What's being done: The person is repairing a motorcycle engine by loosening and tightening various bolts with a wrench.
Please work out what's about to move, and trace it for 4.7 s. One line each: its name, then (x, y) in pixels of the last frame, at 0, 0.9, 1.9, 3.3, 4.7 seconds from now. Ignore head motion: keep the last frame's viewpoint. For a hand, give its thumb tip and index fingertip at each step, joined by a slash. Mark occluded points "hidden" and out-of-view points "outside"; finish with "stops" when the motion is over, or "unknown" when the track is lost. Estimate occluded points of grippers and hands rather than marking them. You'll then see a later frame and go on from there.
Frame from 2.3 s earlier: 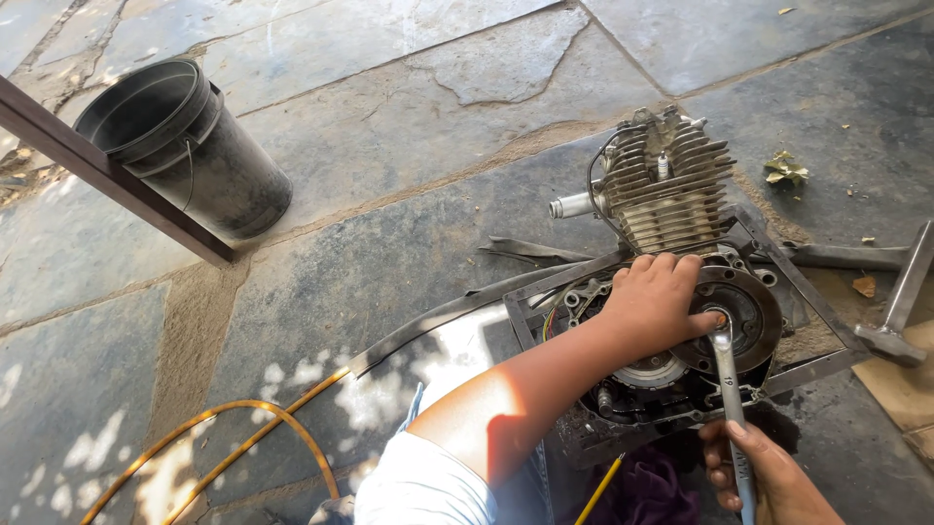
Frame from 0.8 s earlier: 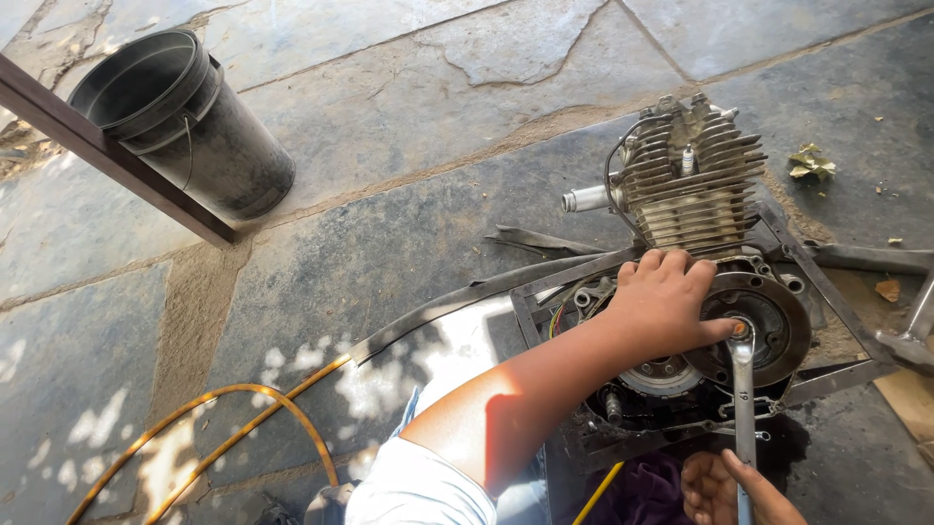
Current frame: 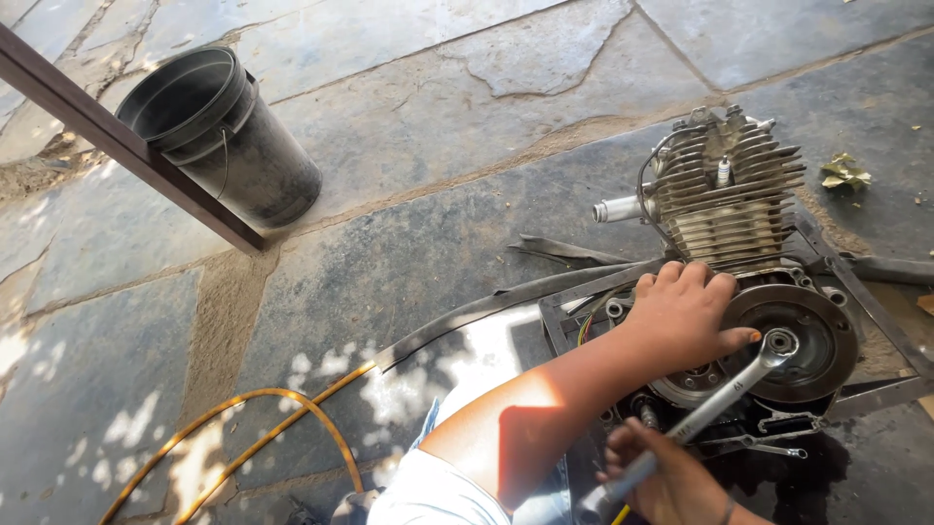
long silver ring wrench: (689, 426) (683, 442) (733, 476) (837, 467) outside
round dark metal flywheel: (784, 343) (798, 348) (762, 345) (767, 345) (774, 346)
left hand: (754, 343)/(727, 287) (741, 346)/(727, 283) (731, 344)/(729, 278) (737, 331)/(721, 280) (731, 310)/(709, 283)
right hand: (636, 417)/(617, 447) (629, 450)/(627, 477) (731, 499)/(708, 507) (778, 440)/(803, 460) (829, 379)/(871, 402)

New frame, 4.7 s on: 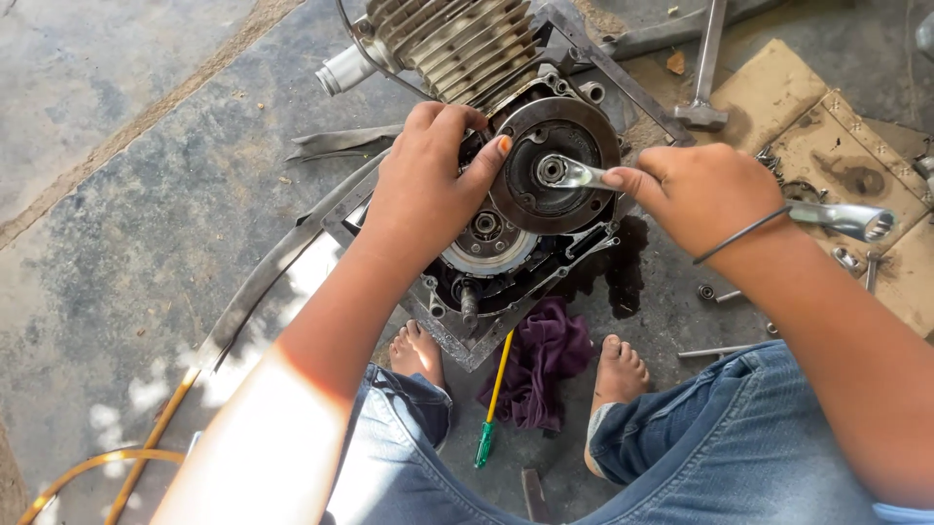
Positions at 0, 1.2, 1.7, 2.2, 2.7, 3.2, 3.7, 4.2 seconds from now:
long silver ring wrench: (708, 195) (665, 241) (639, 224) (645, 203) (654, 200) (651, 250) (719, 212) (674, 190)
left hand: (504, 145)/(476, 121) (492, 166)/(466, 144) (497, 167)/(464, 141) (551, 215)/(547, 156) (546, 221)/(552, 160) (556, 217)/(552, 152) (533, 215)/(545, 159) (531, 223)/(531, 166)
right hand: (610, 177)/(648, 181) (598, 231)/(629, 212) (596, 219)/(618, 211) (609, 203)/(628, 210) (631, 210)/(650, 181) (639, 224)/(635, 233) (646, 193)/(686, 203) (636, 183)/(687, 182)

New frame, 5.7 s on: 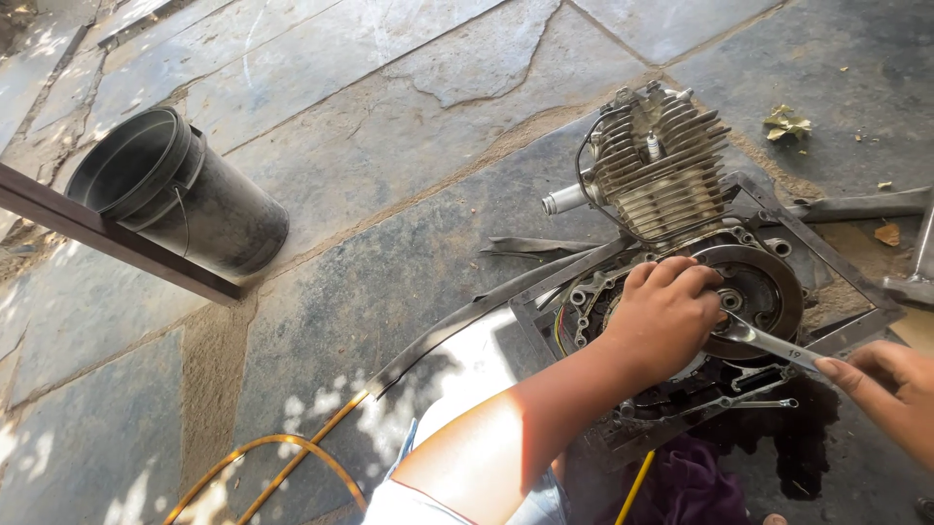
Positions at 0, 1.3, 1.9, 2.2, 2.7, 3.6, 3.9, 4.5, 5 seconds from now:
long silver ring wrench: (832, 370) (675, 401) (718, 426) (732, 432) stops
left hand: (712, 321)/(708, 311) (726, 292)/(729, 258) (727, 287)/(728, 257) (725, 294)/(729, 254) (719, 287)/(738, 248) (719, 303)/(731, 254) (716, 301)/(729, 254) (725, 304)/(733, 256) (715, 300)/(733, 259)
right hand: (817, 369)/(837, 382) (716, 404)/(682, 382) (751, 400)/(701, 396) (741, 412)/(707, 397) (719, 440)/(730, 374) (693, 418)/(690, 413) (690, 419)/(691, 411) (715, 449)/(748, 381) (693, 456)/(732, 374)

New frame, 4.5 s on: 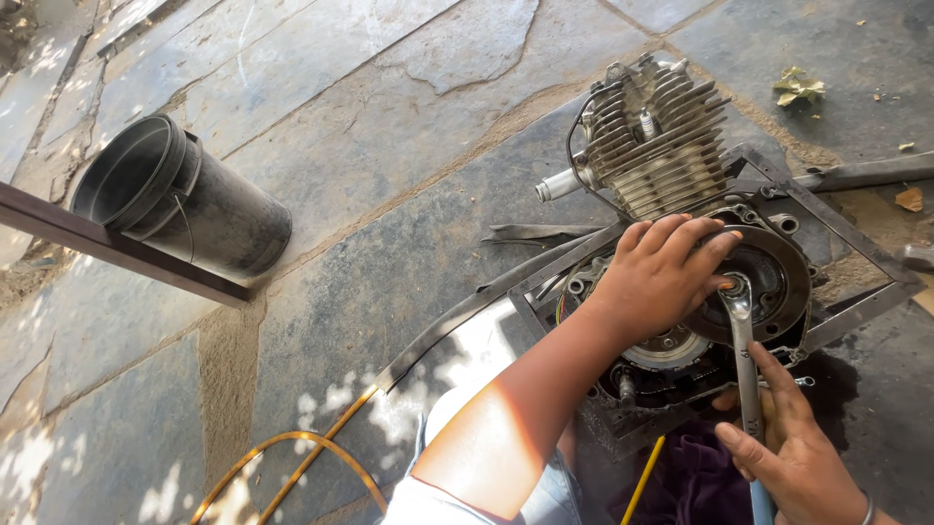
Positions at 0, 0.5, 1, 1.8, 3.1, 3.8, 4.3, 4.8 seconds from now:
long silver ring wrench: (752, 408) (748, 411) (771, 406) (721, 443) (788, 427) (706, 423) (877, 373) (931, 341)
left hand: (728, 283)/(733, 232) (717, 279)/(734, 235) (717, 281)/(728, 235) (707, 290)/(724, 242) (696, 285)/(702, 235) (698, 286)/(701, 237) (694, 280)/(697, 239) (702, 283)/(695, 235)
right hand: (726, 431)/(759, 359) (703, 439)/(742, 353) (729, 432)/(760, 388) (715, 406)/(698, 408) (745, 363)/(732, 386) (707, 393)/(692, 405) (807, 337)/(825, 380) (796, 310)/(845, 322)

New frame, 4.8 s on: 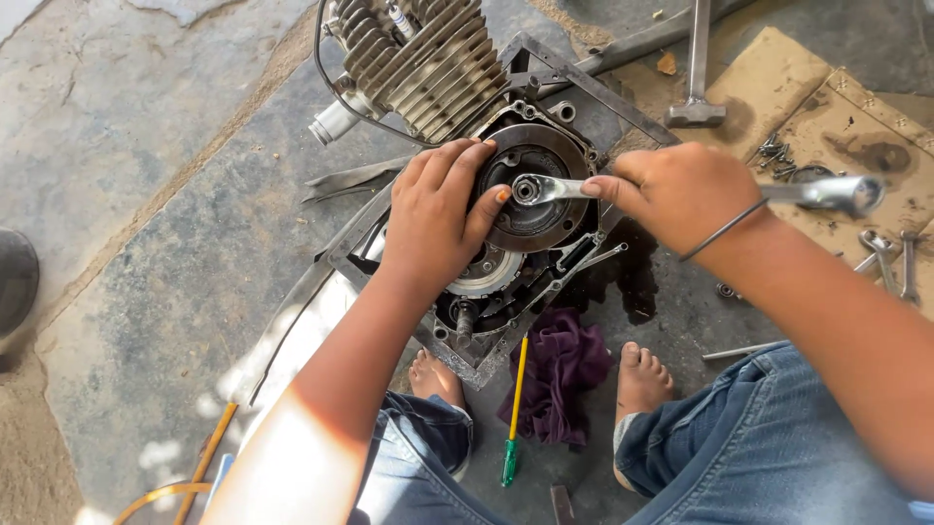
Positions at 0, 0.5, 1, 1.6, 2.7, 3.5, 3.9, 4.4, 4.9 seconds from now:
long silver ring wrench: (689, 191) (513, 389) (662, 200) (669, 202) (674, 172) (648, 231) (643, 228) (666, 216) (634, 210)
left hand: (503, 191)/(485, 141) (491, 176)/(477, 142) (496, 186)/(475, 139) (508, 186)/(482, 136) (509, 196)/(484, 138) (501, 184)/(484, 137) (494, 172)/(484, 138) (501, 172)/(493, 134) (505, 169)/(495, 136)
right hand: (588, 193)/(631, 192) (495, 351)/(503, 374) (571, 186)/(594, 190) (563, 186)/(598, 188) (571, 183)/(609, 172) (582, 222)/(608, 212) (590, 207)/(610, 217) (611, 201)/(624, 206) (610, 199)/(621, 205)

